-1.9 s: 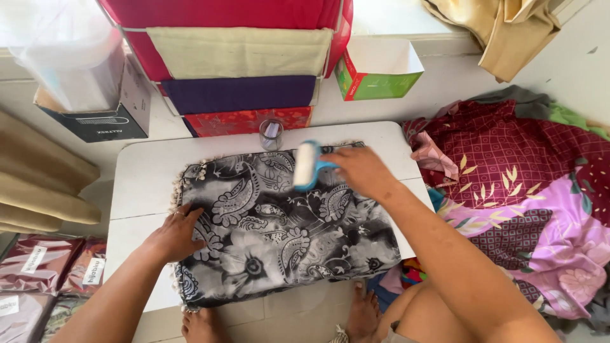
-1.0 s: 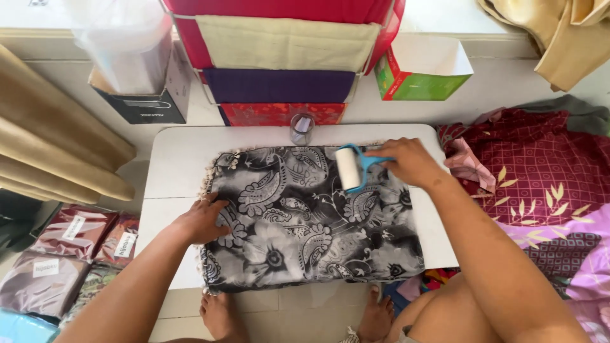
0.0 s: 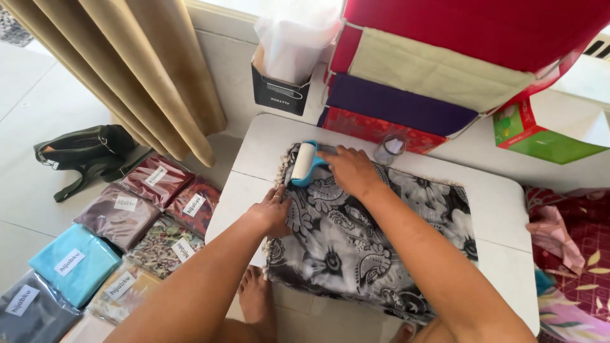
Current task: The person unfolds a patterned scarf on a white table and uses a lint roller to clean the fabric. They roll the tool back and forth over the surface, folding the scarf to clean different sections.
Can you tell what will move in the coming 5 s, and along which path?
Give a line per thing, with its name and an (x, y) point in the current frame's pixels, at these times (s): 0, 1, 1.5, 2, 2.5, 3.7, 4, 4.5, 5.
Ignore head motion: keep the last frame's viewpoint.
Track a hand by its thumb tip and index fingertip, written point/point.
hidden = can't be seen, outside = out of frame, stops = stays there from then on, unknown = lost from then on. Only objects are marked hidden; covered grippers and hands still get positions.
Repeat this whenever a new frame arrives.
blue lint roller: (316, 162) (463, 217) (584, 140) (559, 140) (559, 140) (547, 136) (587, 174) (468, 270) (466, 234)
left hand: (291, 232)/(288, 199) (279, 222)/(287, 193) (292, 221)/(303, 186) (302, 224)/(321, 197) (354, 233)/(339, 202) (325, 219)/(316, 187) (322, 218)/(312, 186) (334, 215)/(324, 181) (335, 216)/(325, 184)
right hand: (332, 165)/(317, 153) (497, 237)/(488, 217) outside (458, 210)/(478, 183) (434, 246)/(457, 222) (568, 143)/outside (604, 212)/outside (480, 294)/(486, 278) (477, 254)/(482, 240)

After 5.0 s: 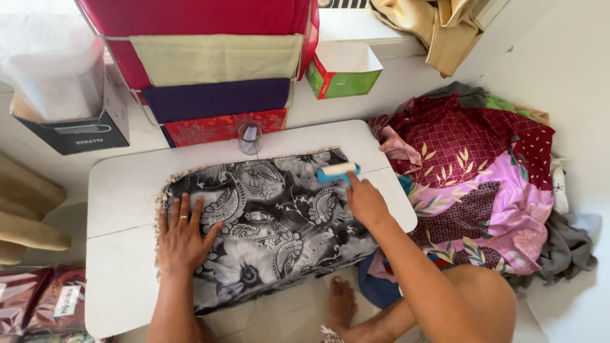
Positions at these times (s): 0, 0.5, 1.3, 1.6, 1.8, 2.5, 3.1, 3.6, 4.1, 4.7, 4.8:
blue lint roller: (343, 176) (353, 241) (319, 194) (339, 253) (311, 257) (279, 187) (278, 262) (253, 175) (281, 282) (227, 183) (225, 180)
left hand: (221, 223)/(199, 199) (217, 221)/(194, 198) (209, 230)/(179, 205) (208, 229)/(180, 206) (208, 229)/(180, 206) (210, 227)/(187, 206) (190, 261)/(200, 208) (183, 272)/(182, 207) (181, 275)/(181, 208) (170, 281)/(165, 215) (169, 281)/(165, 215)
right hand: (350, 188)/(350, 174) (361, 253)/(360, 236) (322, 211)/(325, 193) (343, 271)/(344, 250) (318, 274)/(316, 252) (279, 203)/(282, 188) (280, 281)/(281, 256) (250, 191)/(254, 175) (277, 309)/(276, 281) (219, 200)/(227, 185) (217, 194)/(224, 179)

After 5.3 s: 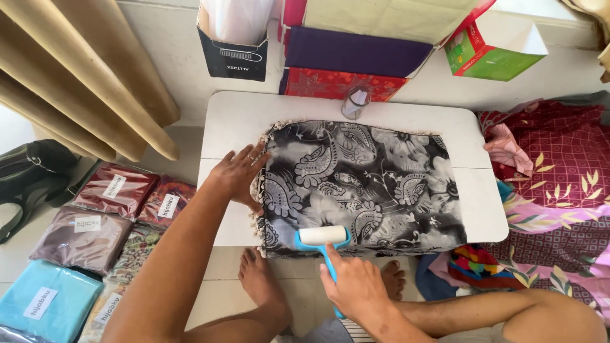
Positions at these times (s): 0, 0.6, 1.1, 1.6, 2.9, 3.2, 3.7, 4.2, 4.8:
blue lint roller: (324, 248) (298, 137) (296, 168) (292, 204) (352, 228) (434, 223) (460, 234) (433, 151) (451, 222)
left hand: (263, 217)/(268, 154) (255, 182)/(261, 145) (244, 156)/(264, 138) (248, 158)/(266, 146) (261, 235)/(286, 172) (255, 234)/(284, 171) (265, 219)/(278, 162) (257, 221)/(275, 159) (258, 220)/(277, 158)
right hand: (323, 267)/(326, 246) (296, 151)/(302, 138) (294, 182)/(299, 167) (287, 224)/(296, 204) (367, 236)/(354, 227) (450, 231)/(436, 224) (475, 244)/(466, 229) (438, 160)/(438, 151) (460, 233)/(456, 221)

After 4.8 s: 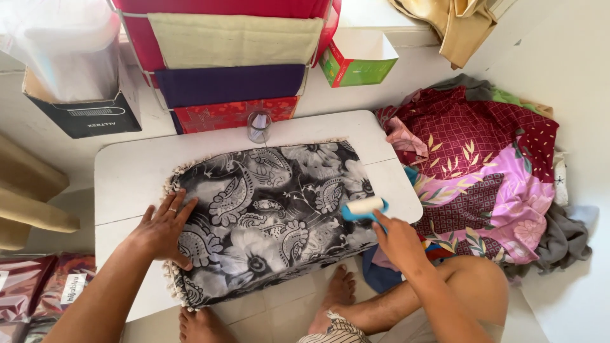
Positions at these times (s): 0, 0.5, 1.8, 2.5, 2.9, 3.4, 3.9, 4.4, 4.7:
blue lint roller: (369, 215) (330, 192) (286, 199) (298, 264) (271, 235) (254, 198) (254, 273) (221, 180) (239, 256)
left hand: (188, 269)/(194, 199) (188, 272)/(195, 199) (187, 251)/(180, 196) (182, 256)/(178, 196) (180, 259)/(177, 193) (176, 259)/(177, 193) (176, 259)/(177, 192) (178, 255)/(172, 190) (178, 246)/(172, 187)
right hand: (377, 223)/(374, 213) (334, 198)/(334, 189) (286, 212)/(289, 197) (295, 284)/(296, 263) (267, 250)/(269, 231) (249, 212)/(255, 196) (246, 288)/(245, 263) (211, 193)/(218, 177) (224, 276)/(230, 253)

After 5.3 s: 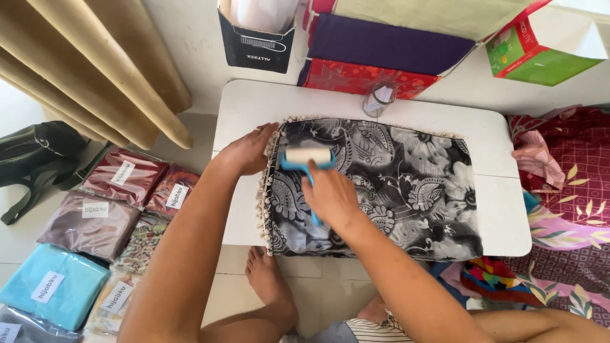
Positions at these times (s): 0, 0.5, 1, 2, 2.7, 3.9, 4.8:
blue lint roller: (308, 167) (296, 180) (294, 238) (568, 51) (593, 72) stops
black and grey paisley scarf: (372, 189) (372, 189) (372, 189) (372, 189) (364, 201) (367, 230) (367, 237)
left hand: (259, 158)/(274, 125) (253, 156)/(277, 141) (251, 159)/(269, 143) (277, 142)/(271, 113) (289, 142)/(292, 115) (255, 219)/(271, 208) (285, 234)/(281, 222)
right hand: (304, 180)/(310, 164) (287, 198)/(299, 179) (306, 254)/(301, 234) (581, 66)/(584, 51) (436, 159)/(431, 132) (482, 248)/(472, 234) (466, 258)/(466, 245)

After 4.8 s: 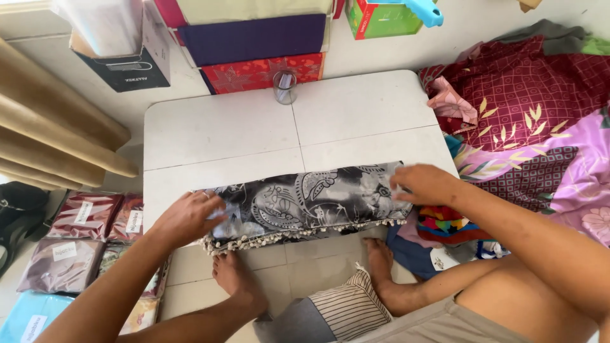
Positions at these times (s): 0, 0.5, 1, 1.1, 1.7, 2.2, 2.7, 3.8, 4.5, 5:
blue lint roller: (415, 4) (415, 4) (415, 4) (415, 4) (415, 4) (415, 4) (415, 4) (323, 88) (368, 111) (388, 107)
black and grey paisley scarf: (307, 205) (304, 206) (306, 180) (305, 174) (300, 162) (299, 166) (298, 171) stops
left hand: (223, 220)/(220, 211) (209, 204)/(212, 192) (203, 159)/(202, 154) (202, 143)/(200, 138) (247, 145)/(238, 120) (247, 145)/(238, 119) (240, 157)/(238, 123) (220, 150)/(227, 135) (221, 162)/(224, 150) (220, 160)/(223, 148)
right hand: (396, 199)/(396, 188) (395, 175)/(393, 166) (404, 125)/(402, 121) (399, 113)/(399, 108) (346, 123)/(350, 93) (345, 124)/(350, 93) (358, 129)/(359, 93) (342, 88)/(332, 67) (386, 114)/(372, 104) (408, 108)/(393, 100)

